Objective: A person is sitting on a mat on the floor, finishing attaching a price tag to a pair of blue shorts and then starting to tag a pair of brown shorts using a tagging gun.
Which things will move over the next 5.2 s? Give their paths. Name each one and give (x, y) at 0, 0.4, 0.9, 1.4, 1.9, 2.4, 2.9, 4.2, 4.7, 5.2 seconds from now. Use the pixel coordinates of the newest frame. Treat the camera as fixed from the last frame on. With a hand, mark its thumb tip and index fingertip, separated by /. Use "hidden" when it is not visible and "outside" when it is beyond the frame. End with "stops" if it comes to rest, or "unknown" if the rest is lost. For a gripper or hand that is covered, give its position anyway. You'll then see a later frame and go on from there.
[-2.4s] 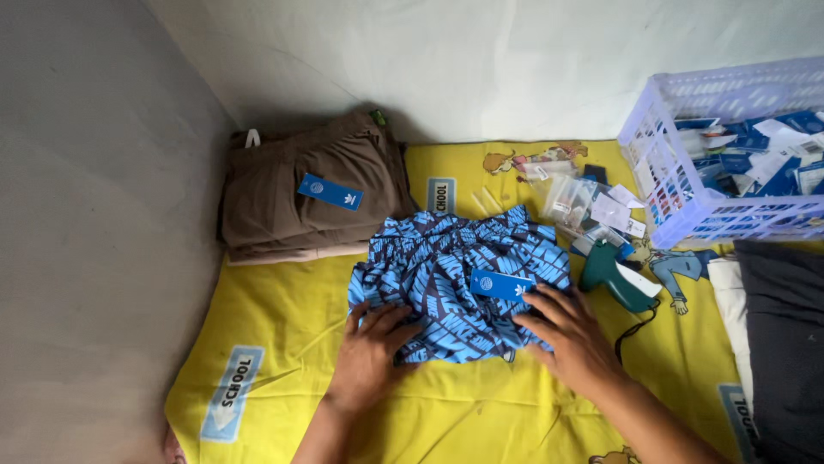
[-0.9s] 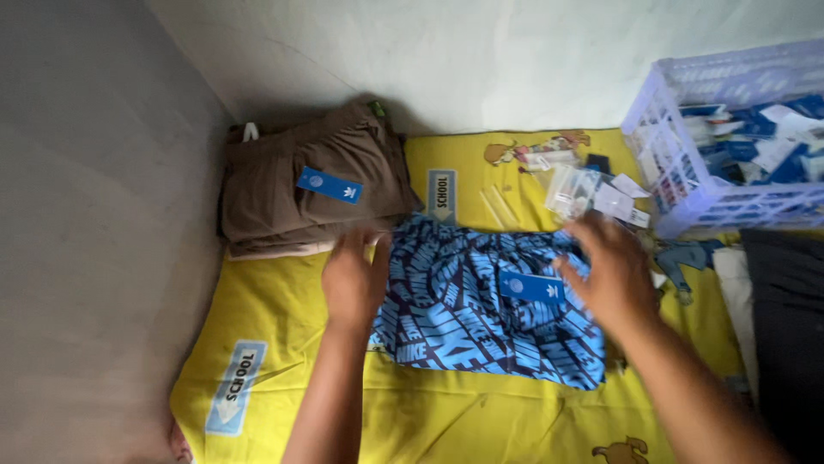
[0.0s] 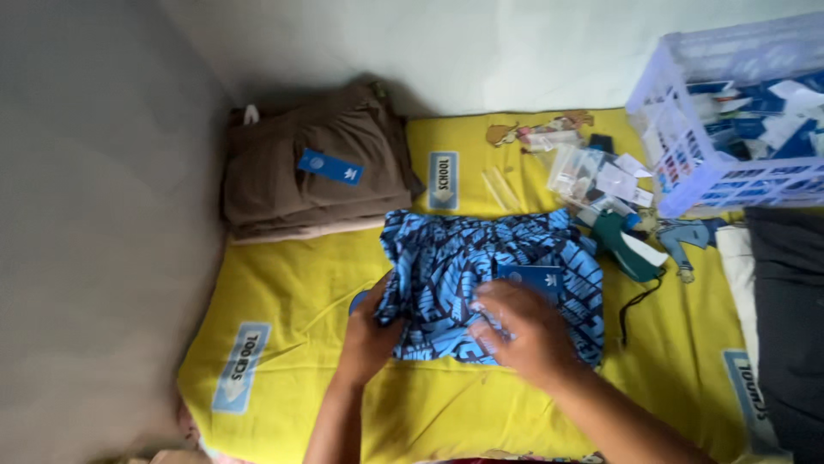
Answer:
blue patterned shorts: (487, 284) (485, 287) (487, 283) (432, 230) (441, 260) (451, 256) (446, 290) (453, 279) (445, 271) (470, 232)
left hand: (397, 321)/(395, 274) (420, 306)/(404, 257) (424, 311)/(449, 268) (348, 266)/(353, 217) (408, 333)/(342, 278) (381, 313)/(399, 293) (362, 303)/(368, 279) (449, 362)/(444, 290) (425, 339)/(431, 291) (361, 218)/(370, 197)
right hand: (472, 325)/(477, 301) (540, 287)/(568, 286) (540, 266)/(550, 243) (493, 196)/(498, 173) (507, 229)/(512, 214) (540, 293)/(499, 277) (512, 286)/(499, 268) (559, 259)/(552, 230) (534, 341)/(494, 300) (580, 214)/(550, 179)

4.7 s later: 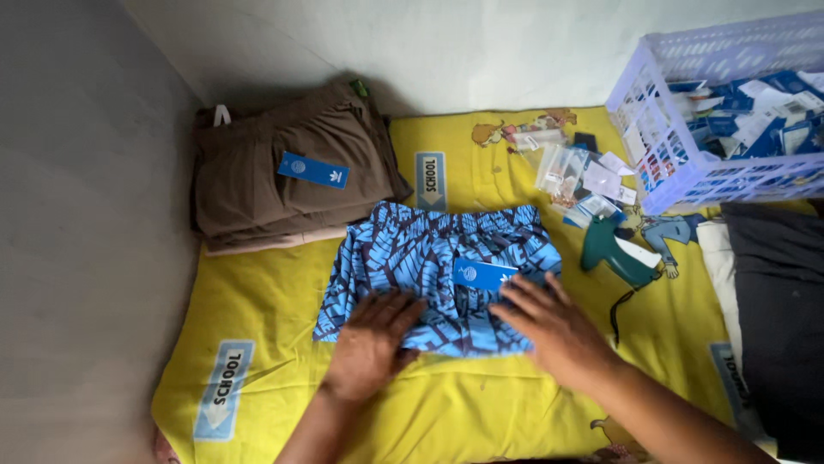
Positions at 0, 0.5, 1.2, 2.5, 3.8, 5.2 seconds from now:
blue patterned shorts: (438, 278) (465, 239) (459, 271) (466, 264) (294, 159) (295, 159)
left hand: (421, 350)/(425, 300) (349, 228)/(359, 206) (374, 340)/(395, 316) (398, 256)/(398, 218) (279, 143)/(239, 114) (289, 152)/(243, 114)
right hand: (530, 345)/(490, 306) (575, 217)/(545, 182) (564, 347)/(536, 327) (504, 227)/(521, 222) (302, 144)/(308, 101) (299, 164)/(305, 110)

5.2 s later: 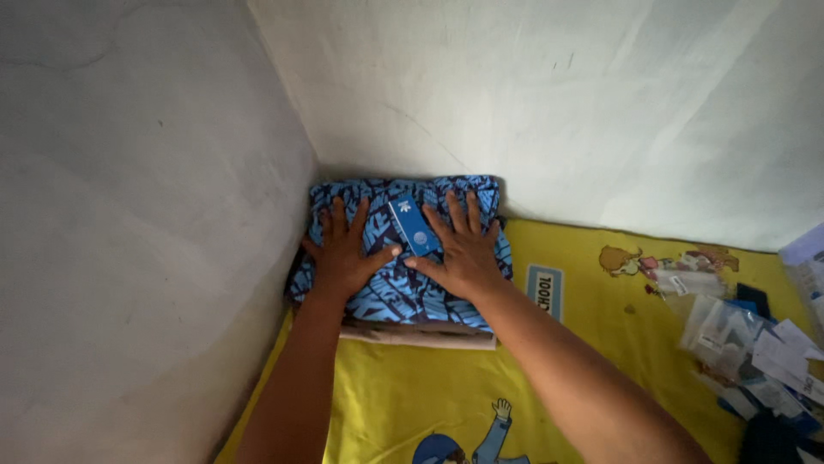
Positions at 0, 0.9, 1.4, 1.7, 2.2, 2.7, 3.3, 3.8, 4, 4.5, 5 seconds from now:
left hand: (400, 248)/(363, 199) (413, 297)/(376, 209) (421, 308)/(394, 227) (419, 308)/(393, 227) (402, 301)/(391, 226) (363, 214)/(360, 185) (385, 225)/(359, 194) (517, 403)/(524, 379) (555, 428)/(563, 402) outside outside
right hand: (407, 262)/(425, 207) (406, 275)/(423, 204) (419, 259)/(437, 209) (396, 235)/(418, 210) (398, 253)/(399, 217) (424, 216)/(439, 180) (438, 214)/(448, 177) (553, 381)/(552, 358) (597, 433)/(598, 420) outside outside

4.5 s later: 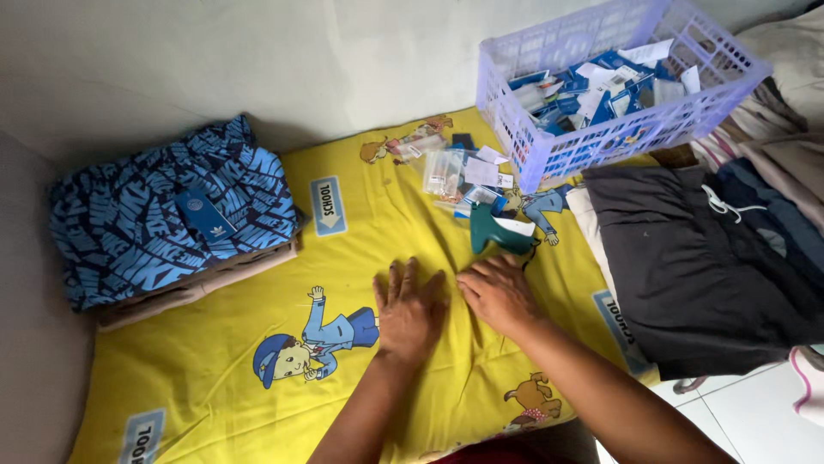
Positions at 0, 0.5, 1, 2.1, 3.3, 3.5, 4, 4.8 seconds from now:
dark brown drawstring shorts: (695, 268) (695, 268) (706, 262) (490, 331) (351, 322) (353, 318) (364, 316) (349, 295)
left hand: (444, 299)/(444, 277) (484, 312)/(488, 303) (535, 313)/(543, 301) (418, 330)/(408, 310) (328, 359)/(312, 336) (338, 370)/(321, 339) (299, 306)/(273, 287) (341, 315)/(314, 282)
right hand: (460, 285)/(460, 281) (492, 283)/(489, 280) (607, 255)/(624, 232) (529, 307)/(553, 273) (365, 334)/(360, 318) (345, 337)/(347, 332) (405, 279)/(402, 249) (369, 313)/(381, 262)

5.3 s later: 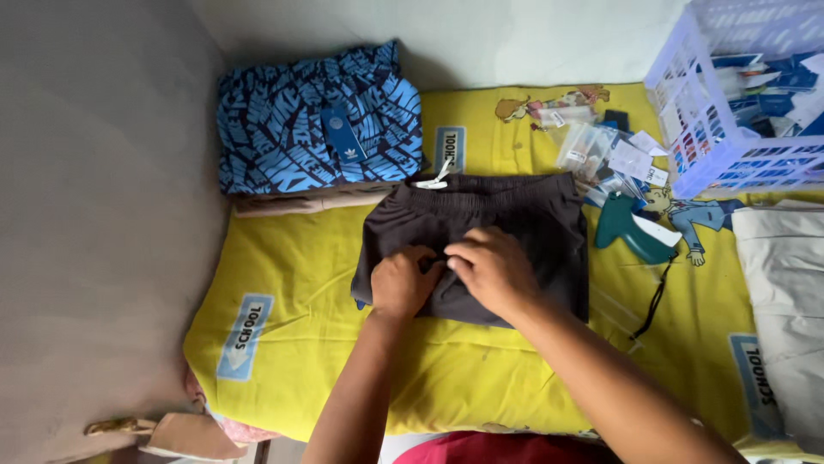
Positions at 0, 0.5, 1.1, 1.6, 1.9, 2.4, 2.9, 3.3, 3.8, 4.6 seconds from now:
left hand: (441, 265)/(434, 258) (425, 250)/(429, 249) (427, 249)/(431, 251) (427, 257)/(428, 248) (447, 263)/(438, 250) (436, 246)/(439, 242) (453, 255)/(450, 245) (449, 251)/(445, 251) (460, 257)/(454, 252) (447, 249)/(451, 243)
right hand: (452, 262)/(445, 254) (443, 258)/(444, 248) (444, 253)/(443, 252) (602, 214)/(581, 204) (472, 249)/(477, 246) (467, 251)/(473, 237) (463, 250)/(459, 242) (462, 251)/(459, 243) (467, 250)/(463, 245) (642, 203)/(642, 197)

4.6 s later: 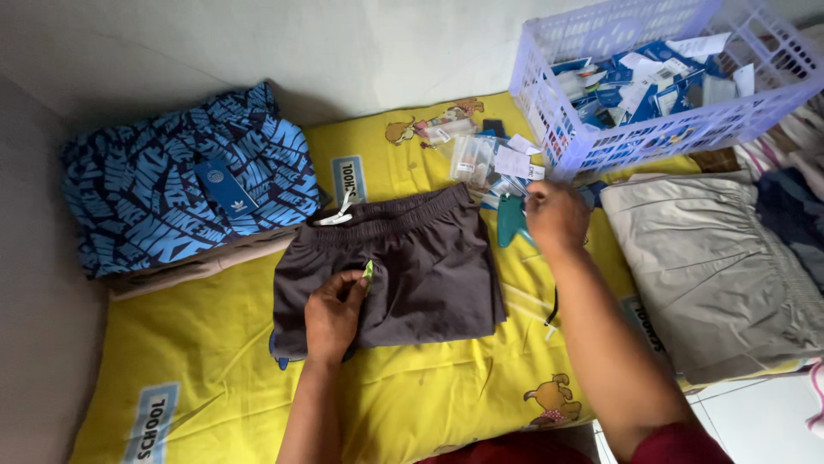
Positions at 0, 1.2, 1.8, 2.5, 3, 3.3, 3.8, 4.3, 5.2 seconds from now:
blue and white price tag: hidden (538, 162) (391, 270) (386, 271) (386, 268) (360, 255) (380, 280) (375, 283) (383, 283)
right hand: (530, 198)/(529, 192) (570, 169)/(570, 169) (421, 258)/(417, 252) (413, 261)/(413, 256) (408, 266)/(411, 251) (365, 265)/(354, 218) (377, 272)/(374, 263) (368, 276)/(366, 269) (512, 240)/(508, 207)

